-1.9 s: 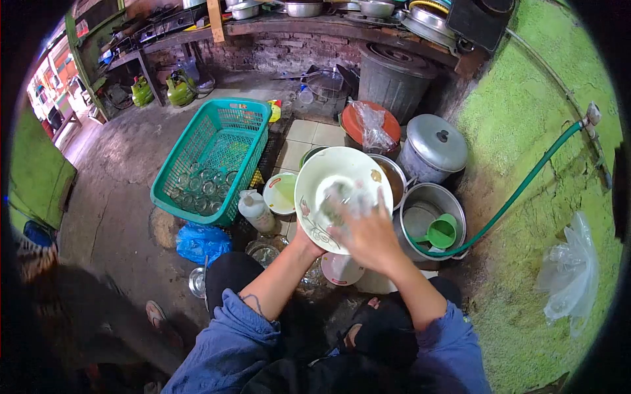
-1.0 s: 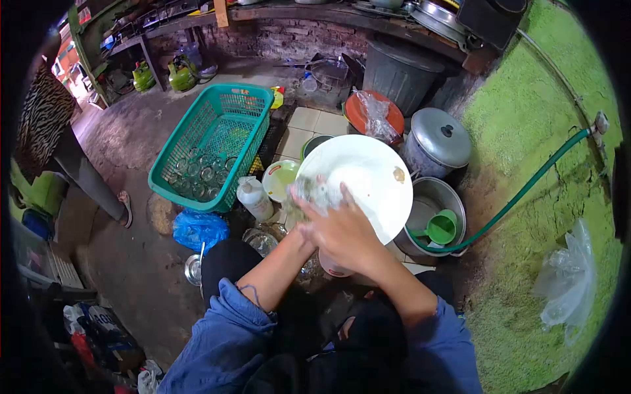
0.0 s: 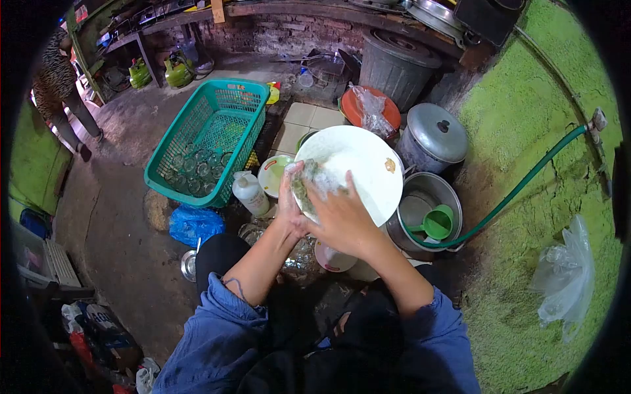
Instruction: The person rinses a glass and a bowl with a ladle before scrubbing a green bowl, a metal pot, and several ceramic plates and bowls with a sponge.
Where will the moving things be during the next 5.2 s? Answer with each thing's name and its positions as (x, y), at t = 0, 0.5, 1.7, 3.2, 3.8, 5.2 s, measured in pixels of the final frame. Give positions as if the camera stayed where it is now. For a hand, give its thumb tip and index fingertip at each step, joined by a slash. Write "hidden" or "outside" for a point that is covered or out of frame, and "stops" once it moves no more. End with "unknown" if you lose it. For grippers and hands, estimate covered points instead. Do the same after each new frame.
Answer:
green soapy sponge: (312, 185) (349, 214) (355, 189) (379, 157) (323, 204) (400, 186)
white floral ceramic bowl: (348, 178) (341, 181) hidden (336, 171) (329, 170) (336, 255)
right hand: (298, 219)/(310, 179) (336, 240)/(336, 208) (342, 205)/(346, 193) (367, 173)/(367, 155) (322, 223)/(312, 198) (400, 186)/(409, 176)

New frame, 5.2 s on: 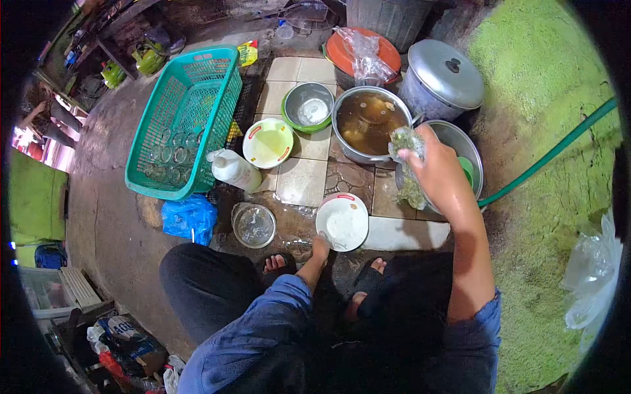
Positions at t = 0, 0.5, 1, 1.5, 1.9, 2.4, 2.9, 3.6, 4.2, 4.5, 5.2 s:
green soapy sponge: (406, 150) (394, 152) (381, 151) (370, 153) (365, 155) (365, 157) (362, 162) (372, 184) (368, 190) (356, 192) (322, 198)
green and white Dandang plate: (268, 143) (268, 143) (268, 143) (268, 143) (270, 139) (268, 138) (276, 151) (281, 208) (317, 186) (336, 190) (346, 187)
left hand: (321, 232)/(324, 233) (274, 163)/(267, 162) (266, 164)/(264, 168) (263, 161)/(262, 162) (263, 153)/(267, 156) (264, 153)/(254, 152) (266, 166)/(256, 160) (274, 221)/(277, 217) (304, 193)/(311, 187) (293, 197)/(303, 184) (277, 189)/(323, 175)
right hand: (407, 152)/(418, 135) (394, 155)/(405, 140) (383, 157)/(391, 142) (375, 161)/(381, 143) (369, 164)/(375, 145) (370, 168)/(378, 146) (366, 171)/(373, 150) (373, 192)/(382, 170) (363, 158)/(367, 152) (391, 141)/(365, 140) (316, 229)/(320, 208)

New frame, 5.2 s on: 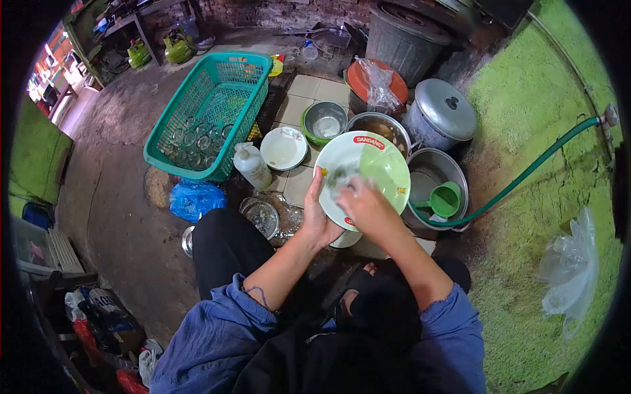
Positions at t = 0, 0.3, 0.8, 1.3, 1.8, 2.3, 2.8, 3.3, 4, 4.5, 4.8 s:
green soapy sponge: (345, 183) (385, 148) (340, 161) (372, 150) (383, 156) (349, 177) (359, 141) (423, 126) (406, 172) (393, 201) (364, 144)
green and white Dandang plate: (362, 180) (363, 179) (370, 179) (370, 178) (364, 171) (338, 155) (377, 170) (378, 181) (367, 188) (352, 145) (378, 204)
left hand: (316, 169)/(348, 167) (322, 167)/(353, 161) (321, 174)/(353, 168) (321, 174)/(354, 170) (318, 168)/(348, 161) (287, 162)/(317, 148) (318, 165)/(354, 160) (328, 167)/(347, 165) (347, 176)/(354, 171) (314, 161)/(302, 146) (347, 192)/(345, 189)
right hand: (338, 206)/(342, 191) (366, 168)/(363, 138) (324, 189)/(317, 162) (355, 166)/(350, 137) (353, 168)/(358, 137) (344, 197)/(337, 172) (350, 162)/(341, 132) (431, 124)/(432, 99) (375, 168)/(355, 155) (397, 161)/(376, 152) (392, 144)/(368, 140)

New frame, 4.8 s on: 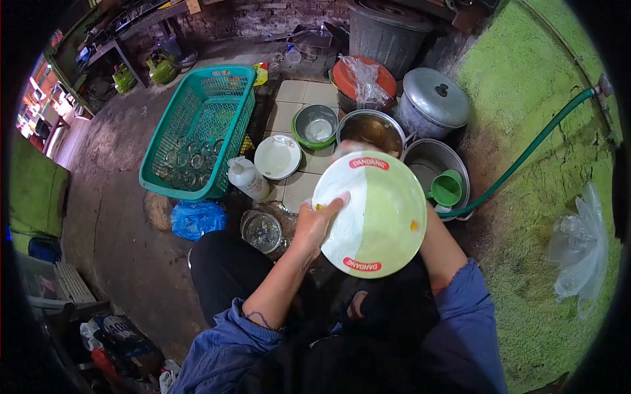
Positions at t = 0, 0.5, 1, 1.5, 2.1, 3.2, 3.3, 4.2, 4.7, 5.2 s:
green soapy sponge: (353, 148) (366, 184) (376, 215) (370, 171) (396, 166) (395, 164) (392, 164) (382, 164) (385, 154) (380, 131)
green and white Dandang plate: (370, 214) (344, 187) (324, 176) (341, 232) (337, 242) (343, 230) stops
white floral ceramic bowl: (277, 157) (277, 157) (277, 157) (277, 157) (277, 157) (277, 157) (277, 157) (322, 113) (332, 121) (373, 142)
left hand: (342, 198)/(340, 195) (312, 180)/(312, 171) (291, 174)/(283, 162) (327, 217)/(319, 210) (322, 242)/(316, 240) (282, 181)/(283, 173) (280, 181)/(280, 176) (290, 177)/(289, 177) (265, 129)/(268, 134) (333, 155)/(336, 156)
right hand: (381, 145)/(356, 143) (381, 168)/(359, 167) (371, 170)/(349, 173) (366, 166)/(361, 165) (393, 168)/(392, 161) (387, 165)/(388, 160) (387, 165)/(388, 160) (377, 165)/(376, 159) (382, 154)/(380, 150) (376, 127)/(380, 115)

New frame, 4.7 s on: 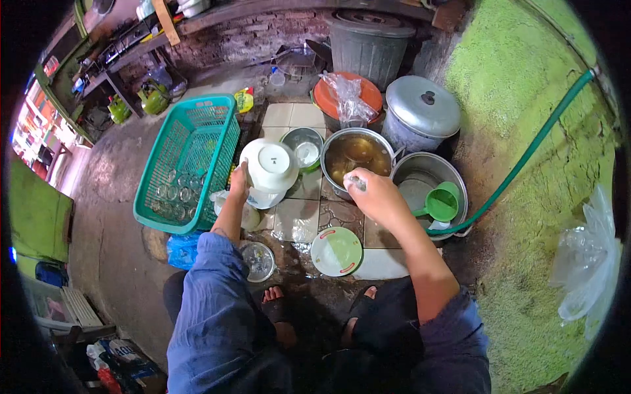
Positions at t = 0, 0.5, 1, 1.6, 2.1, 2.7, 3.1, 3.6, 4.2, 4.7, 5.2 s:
green soapy sponge: (354, 183) (352, 157) (341, 163) (332, 178) (322, 196) (287, 205) (280, 224) (286, 231) (292, 239) (275, 212) (279, 224)
white floral ceramic bowl: (269, 165) (310, 180) (319, 215) (308, 213) (295, 175) (306, 199) (298, 188) (321, 215) (306, 211) (314, 213) (309, 199)
left hand: (245, 160)/(250, 164) (290, 194)/(299, 192) (303, 217)/(311, 210) (280, 203)/(296, 196) (227, 182)/(256, 169) (252, 193)/(277, 185) (238, 188)/(260, 178) (273, 193)/(297, 190) (257, 198)/(297, 187) (258, 204)/(297, 189) (252, 200)/(272, 188)
right hand: (349, 185)/(350, 179) (346, 153)/(351, 138) (337, 170)/(333, 143) (319, 190)/(315, 158) (316, 220)/(293, 207) (303, 226)/(277, 207) (288, 251)/(271, 240) (346, 191)/(338, 185) (293, 249)/(291, 229) (270, 240)/(257, 202) (292, 244)/(271, 211)

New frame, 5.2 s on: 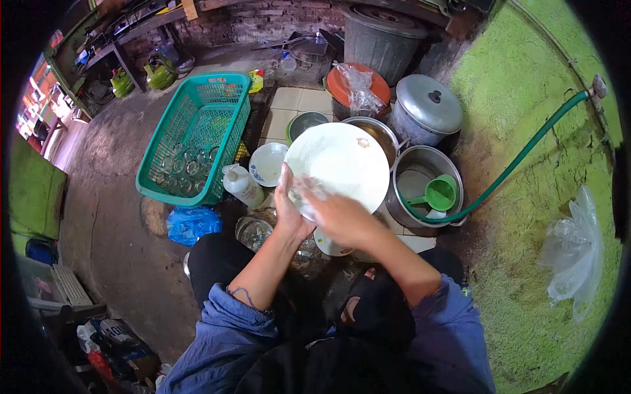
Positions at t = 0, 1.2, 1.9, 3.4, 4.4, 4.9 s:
green soapy sponge: (308, 192) (331, 179) (341, 186) (384, 177) (377, 176) (378, 180)
white floral ceramic bowl: (336, 171) (322, 155) (309, 159) (344, 223) (345, 198) (345, 198)
white bowl with blue flowers: (269, 164) (269, 164) (269, 164) (269, 164) (297, 139) (295, 139)
left hand: (283, 168)/(300, 159) (268, 161)/(302, 151) (271, 159)/(295, 149) (324, 249)/(321, 249) (269, 181)/(269, 184) (272, 177)/(267, 176)
right hand: (317, 213)/(301, 179) (332, 202)/(318, 178) (346, 202)/(334, 187) (394, 181)/(383, 171) (386, 180)/(378, 172) (389, 186)/(381, 178)

